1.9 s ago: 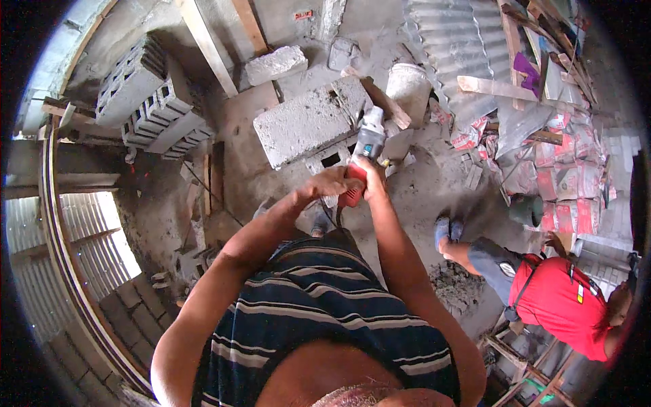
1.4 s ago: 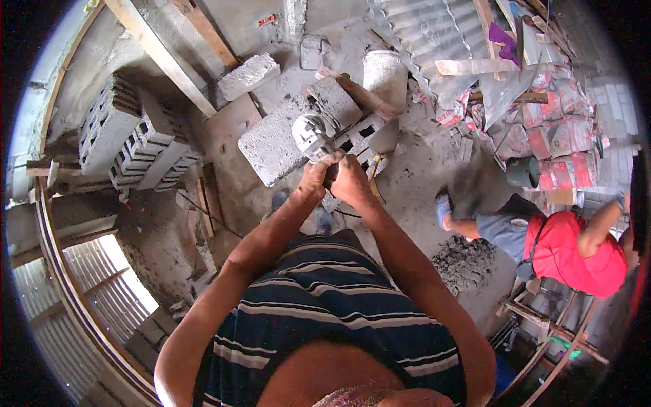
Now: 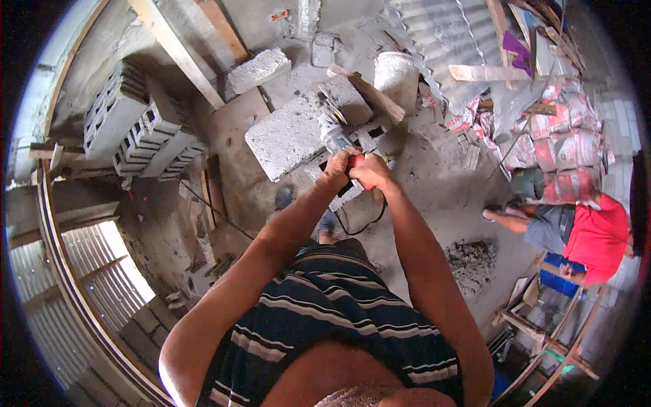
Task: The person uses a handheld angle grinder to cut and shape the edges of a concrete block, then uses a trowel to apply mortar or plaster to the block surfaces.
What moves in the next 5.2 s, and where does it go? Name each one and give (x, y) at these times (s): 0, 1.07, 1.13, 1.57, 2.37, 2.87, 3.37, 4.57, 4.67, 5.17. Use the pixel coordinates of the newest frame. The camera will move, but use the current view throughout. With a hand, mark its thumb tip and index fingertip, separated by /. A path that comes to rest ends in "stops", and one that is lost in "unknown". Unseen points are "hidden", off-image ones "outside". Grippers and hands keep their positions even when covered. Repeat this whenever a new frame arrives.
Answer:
red and grey angle grinder: (344, 149) (351, 146) (352, 145) (349, 146) (337, 132) (352, 159) (352, 151) (366, 165) stops
left hand: (354, 150)/(356, 147) (364, 137)/(363, 143) (365, 137)/(363, 143) (362, 137)/(359, 142) (349, 123)/(349, 129) (368, 160)/(364, 159) (366, 148)/(363, 149) (378, 159)/(379, 165) (377, 160)/(377, 165) (372, 156)/(373, 160)
right hand: (351, 171)/(362, 162) (363, 167)/(370, 168) (364, 166)/(371, 167) (362, 166)/(369, 166) (347, 157)/(355, 153) (364, 186)/(374, 174) (361, 177)/(372, 166) (377, 189)/(386, 183) (375, 188)/(385, 182) (372, 184)/(382, 178)

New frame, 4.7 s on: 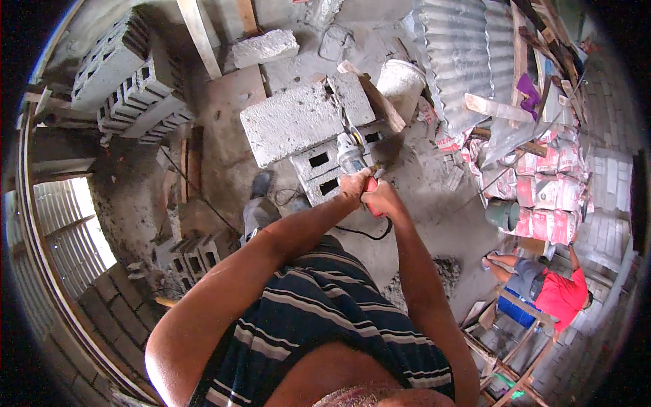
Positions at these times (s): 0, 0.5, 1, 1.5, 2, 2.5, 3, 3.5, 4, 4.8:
red and grey angle grinder: (358, 169) (355, 166) (353, 170) (359, 150) (368, 144) (347, 138) (328, 131) (329, 138) (326, 168) (322, 179)
left hand: (370, 167)/(369, 172) (365, 161)/(364, 166) (363, 162)/(364, 165) (354, 135)/(361, 136) (385, 158)/(373, 140) (366, 146)/(355, 138) (328, 152)/(343, 139) (334, 158)/(337, 148) (264, 129)/(265, 133) (323, 193)/(326, 193)
right hand: (364, 195)/(374, 190) (362, 190)/(372, 186) (361, 196)/(370, 189) (364, 178)/(352, 171) (386, 180)/(359, 165) (338, 170)/(355, 164) (323, 173)/(353, 145) (316, 173)/(341, 156) (310, 186)/(325, 187) (308, 192)/(324, 196)

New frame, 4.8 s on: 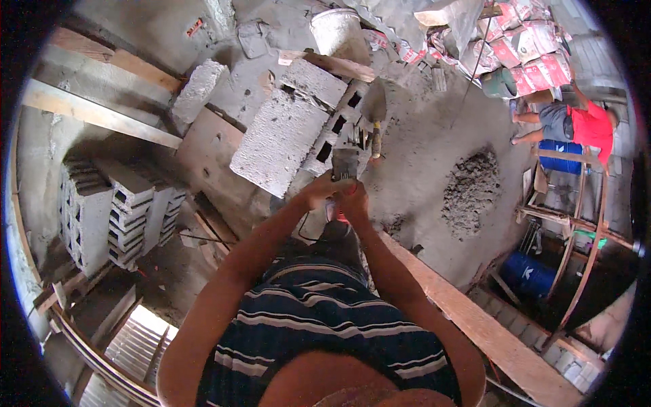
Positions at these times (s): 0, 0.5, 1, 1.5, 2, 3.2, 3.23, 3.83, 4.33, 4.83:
red and grey angle grinder: (345, 175) (367, 150) (368, 139) (358, 120) stops
pointed trowel with yellow handle: (375, 112) (382, 112) (424, 127) (447, 154) (445, 139) (318, 98) (318, 98) (320, 82) (344, 56) (318, 96)
left hand: (351, 182)/(352, 179) (358, 162)/(358, 165) (362, 152)/(358, 151) (361, 125)/(343, 127) (366, 130)/(348, 132) (286, 172)/(272, 144) (286, 171)/(273, 144) unknown
right hand: (336, 187)/(350, 180) (392, 149)/(384, 151) (415, 157)/(414, 159) (438, 186)/(434, 189) (440, 181)/(436, 182) (344, 142)/(353, 135) (345, 142)/(354, 135) (347, 132)/(356, 125) (340, 120)/(351, 115) (344, 128)/(355, 121)

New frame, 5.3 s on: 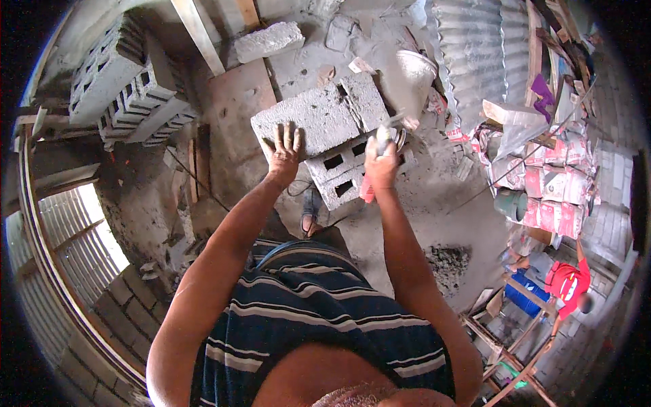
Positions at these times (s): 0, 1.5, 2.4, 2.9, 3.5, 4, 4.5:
pointed trowel with yellow handle: (404, 94) (368, 101) (364, 107) (358, 116) (361, 108) (362, 115) (396, 105)
right hand: (370, 139)/(381, 142) (353, 132)/(364, 133) (356, 148)/(365, 154) (360, 160)/(370, 162) (355, 150)/(366, 155) (365, 163)/(377, 162) (365, 151)/(374, 151)

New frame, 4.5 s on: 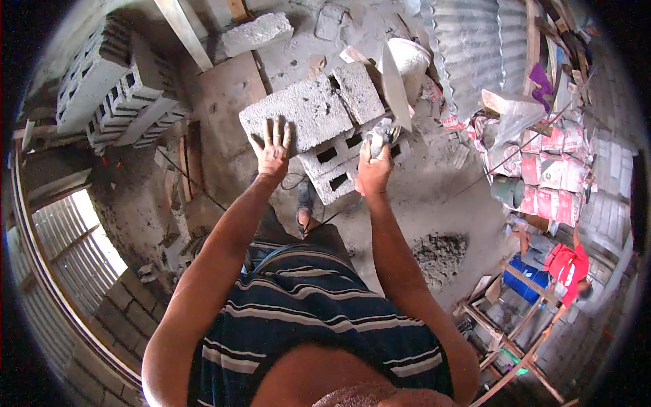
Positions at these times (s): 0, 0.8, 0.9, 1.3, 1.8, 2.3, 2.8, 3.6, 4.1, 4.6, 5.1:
red and grey angle grinder: (374, 150) (374, 150) (374, 150) (378, 147) (390, 153) (382, 154) (380, 160) (380, 160) (380, 160) (369, 147) (387, 161)
pointed trowel with yellow handle: (394, 96) (355, 107) (385, 97) (464, 176) (458, 210) (428, 154) (381, 130) (393, 90) (347, 150) (419, 263) (422, 267)
right hand: (362, 144)/(371, 144) (362, 157)/(371, 155) (373, 152)/(379, 153) (420, 210)/(421, 215) (416, 237)/(416, 242) (401, 198)/(402, 198) (363, 162)/(375, 157) (361, 139)/(371, 139) (367, 204)/(374, 197) (403, 273)/(400, 274) (405, 279)/(399, 282)

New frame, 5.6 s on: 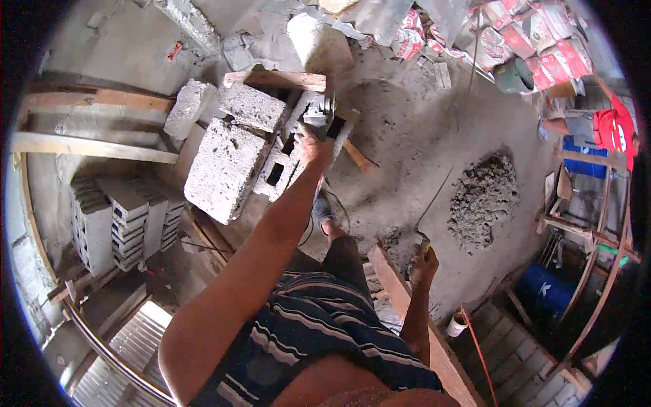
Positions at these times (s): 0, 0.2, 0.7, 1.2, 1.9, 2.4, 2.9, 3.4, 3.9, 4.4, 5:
red and grey angle grinder: (315, 132) (313, 127) (308, 151) stops
pointed trowel with yellow handle: (429, 208) (401, 189) (219, 84) (216, 69) (215, 80) (244, 111) (249, 104) (240, 76) (253, 116) (235, 90) (255, 112)
left hand: (330, 138)/(298, 121) (326, 150)/(296, 130) (227, 180)/(199, 191) stops
right hand: (417, 243)/(417, 249) (399, 222)/(403, 220) (263, 115)/(275, 108) (240, 106)/(248, 97) (253, 108)/(259, 98) (268, 109)/(273, 99) (265, 105)/(271, 96) (274, 111)/(280, 101) (285, 115)/(291, 104) (277, 109)/(284, 100) (288, 121)/(295, 112)

